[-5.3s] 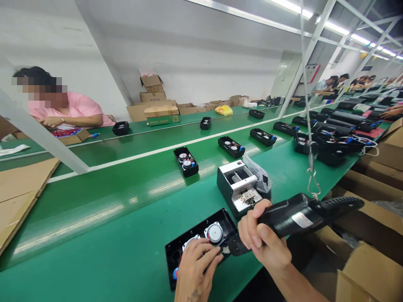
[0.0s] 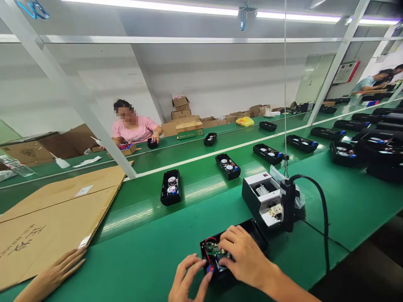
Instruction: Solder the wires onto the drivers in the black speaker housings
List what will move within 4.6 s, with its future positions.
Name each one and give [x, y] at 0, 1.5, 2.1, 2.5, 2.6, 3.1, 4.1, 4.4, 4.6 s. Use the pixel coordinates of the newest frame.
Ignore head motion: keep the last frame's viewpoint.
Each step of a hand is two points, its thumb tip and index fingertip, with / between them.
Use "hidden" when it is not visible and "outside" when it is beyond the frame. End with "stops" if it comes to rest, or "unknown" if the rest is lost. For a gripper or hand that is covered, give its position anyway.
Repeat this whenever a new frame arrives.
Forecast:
black speaker housing with two drivers: [233, 252] [233, 246] [229, 240] stops
left hand: [208, 273]/[205, 263] [225, 269]/[226, 264] [224, 254]/[213, 252] [225, 253]/[215, 252] [225, 254]/[216, 252] [225, 256]/[216, 252] [226, 256]/[218, 255] [226, 259]/[220, 254] [225, 264]/[223, 258]
right hand: [224, 256]/[221, 251] [235, 273]/[228, 262] [229, 255]/[224, 244] [229, 255]/[221, 243] [228, 255]/[221, 244] [226, 259]/[216, 240] [225, 255]/[215, 243] [226, 256]/[219, 247] [229, 261]/[224, 250]

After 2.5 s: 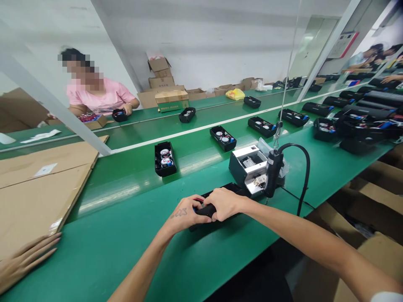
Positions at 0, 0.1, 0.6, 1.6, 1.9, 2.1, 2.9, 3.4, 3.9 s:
black electric screwdriver: [274, 172] [274, 172] [274, 172] [274, 172] [274, 172] [274, 172] [273, 177] [290, 163] [279, 201]
black speaker housing with two drivers: [215, 207] [215, 208] [214, 209] [215, 207] [215, 208] [216, 209] [217, 217] [217, 217] [220, 219]
left hand: [210, 220]/[201, 219] [210, 220]/[202, 220] [210, 222]/[201, 220] [211, 222]/[204, 222] [211, 224]/[206, 221] [210, 228]/[208, 224] [211, 232]/[210, 234] [210, 231]/[211, 231] [218, 236]/[218, 234]
right hand: [213, 221]/[207, 212] [213, 221]/[206, 213] [211, 224]/[201, 210] [210, 221]/[200, 212] [210, 222]/[205, 215] [213, 226]/[209, 217] [261, 177]/[264, 175] [269, 163]/[274, 160] [252, 212]/[254, 198]

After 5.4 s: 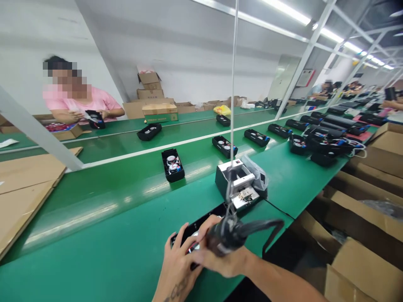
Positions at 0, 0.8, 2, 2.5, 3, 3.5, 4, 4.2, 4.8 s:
black electric screwdriver: [222, 237] [270, 192] [267, 176] [275, 192] [319, 210] [315, 216] [315, 216] [315, 216] [311, 216]
left hand: [199, 257]/[202, 251] [214, 250]/[209, 245] [213, 246]/[214, 240] [214, 245]/[213, 238] [238, 257]/[232, 238] [226, 253]/[230, 251] [228, 259]/[234, 253] [230, 259]/[236, 254] [226, 258]/[235, 247]
right hand: [196, 258]/[201, 241] [252, 192]/[253, 185] [248, 176]/[253, 175] [254, 193]/[257, 188] [306, 214]/[301, 209] [304, 219]/[299, 213] [304, 218]/[299, 213] [304, 219]/[298, 213] [297, 223]/[295, 216]

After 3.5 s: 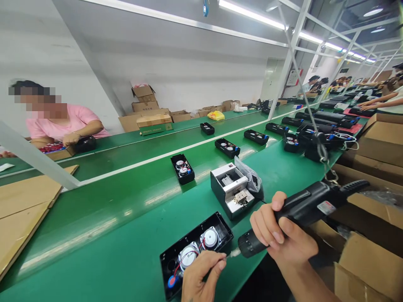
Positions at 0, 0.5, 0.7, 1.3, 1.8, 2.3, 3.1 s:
black electric screwdriver: [295, 215] [294, 215] [294, 214] [291, 215] [290, 217] [287, 220] [246, 216]
left hand: [222, 260]/[226, 258] [223, 266]/[229, 259] [224, 266]/[230, 260] [224, 265]/[232, 253] [223, 264]/[231, 250] [225, 263]/[233, 254] [208, 258]/[208, 261]
right hand: [284, 219]/[280, 213] [283, 217]/[279, 213] [282, 218]/[278, 213] [276, 224]/[274, 217] [275, 224]/[271, 216] [267, 229]/[267, 222] [223, 228]/[226, 219]

